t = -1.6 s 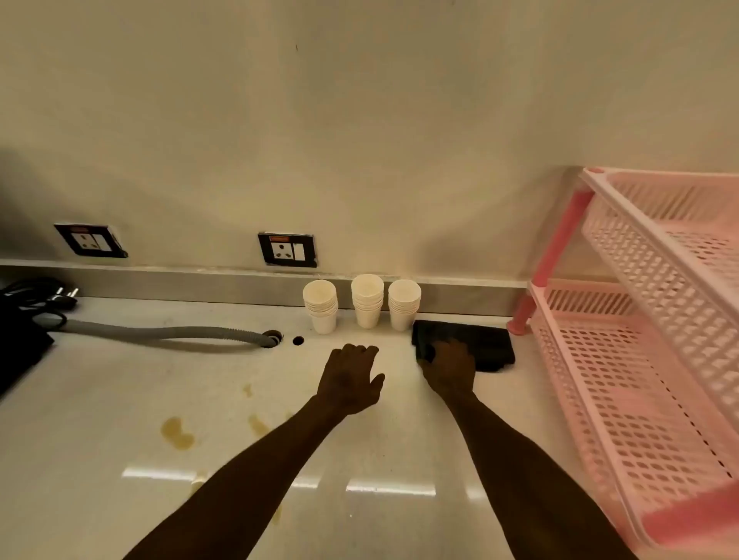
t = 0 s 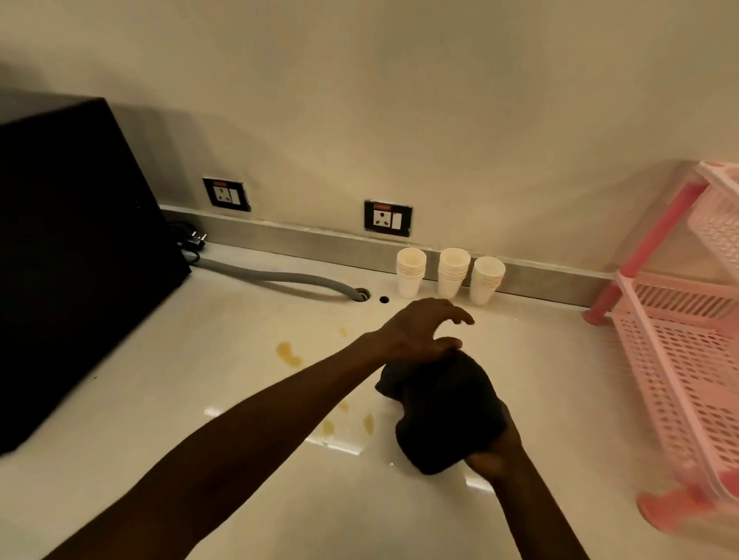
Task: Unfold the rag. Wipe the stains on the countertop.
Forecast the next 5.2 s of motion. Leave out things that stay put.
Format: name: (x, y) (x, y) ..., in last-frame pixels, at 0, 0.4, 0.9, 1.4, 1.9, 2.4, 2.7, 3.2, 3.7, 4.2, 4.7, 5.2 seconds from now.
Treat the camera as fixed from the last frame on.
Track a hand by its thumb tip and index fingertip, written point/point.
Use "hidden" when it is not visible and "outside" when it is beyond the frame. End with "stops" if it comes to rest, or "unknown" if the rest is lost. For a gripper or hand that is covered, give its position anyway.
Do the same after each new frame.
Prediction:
dark grey rag: (443, 409) (448, 419) (389, 410) (357, 420) (401, 373) (377, 349) (285, 359) (300, 367) (280, 457) (279, 425) (386, 382) (295, 401)
left hand: (457, 343)/(466, 320) (301, 373)/(299, 361) (186, 401)/(187, 379) (196, 388)/(192, 366) (220, 374)/(215, 347) (220, 373)/(215, 345) (219, 375)/(216, 346) (214, 373)/(216, 346) (214, 372)/(214, 346) (214, 372)/(215, 352) (241, 373)/(237, 347) (237, 371)/(231, 342)
right hand: (447, 397)/(424, 412) (509, 397)/(470, 383) (369, 400)/(379, 389) (326, 428)/(347, 401) (360, 365)/(403, 349) (351, 347)/(368, 328) (261, 368)/(267, 344) (265, 376)/(283, 348) (253, 482)/(265, 436) (238, 444)/(260, 404) (354, 380)/(378, 356) (267, 424)/(271, 389)

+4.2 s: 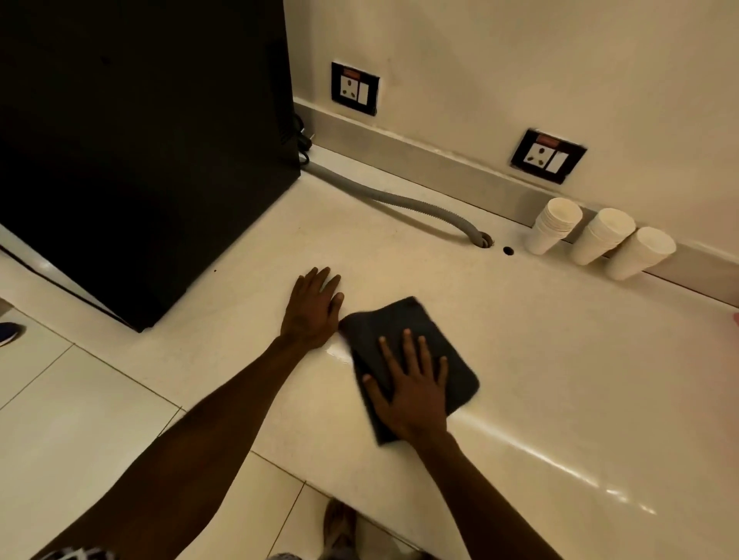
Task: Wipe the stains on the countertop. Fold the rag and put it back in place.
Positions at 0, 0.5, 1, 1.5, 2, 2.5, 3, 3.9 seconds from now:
dark grey rag: (409, 364) (517, 344) (423, 343) (500, 446) (464, 431) (484, 409) (512, 434) (579, 418)
left hand: (338, 294)/(336, 273) (365, 301)/(359, 272) (363, 298)/(355, 266) (369, 306)/(363, 273) (391, 319)/(391, 293) (513, 393)/(496, 383) (517, 389)/(532, 391) (527, 396)/(549, 352)
right hand: (370, 374)/(386, 337) (482, 335)/(507, 314) (395, 359)/(395, 324) (458, 439)/(480, 406) (470, 406)/(459, 409) (500, 400)/(473, 385) (557, 421)/(517, 406) (630, 458)/(641, 427)

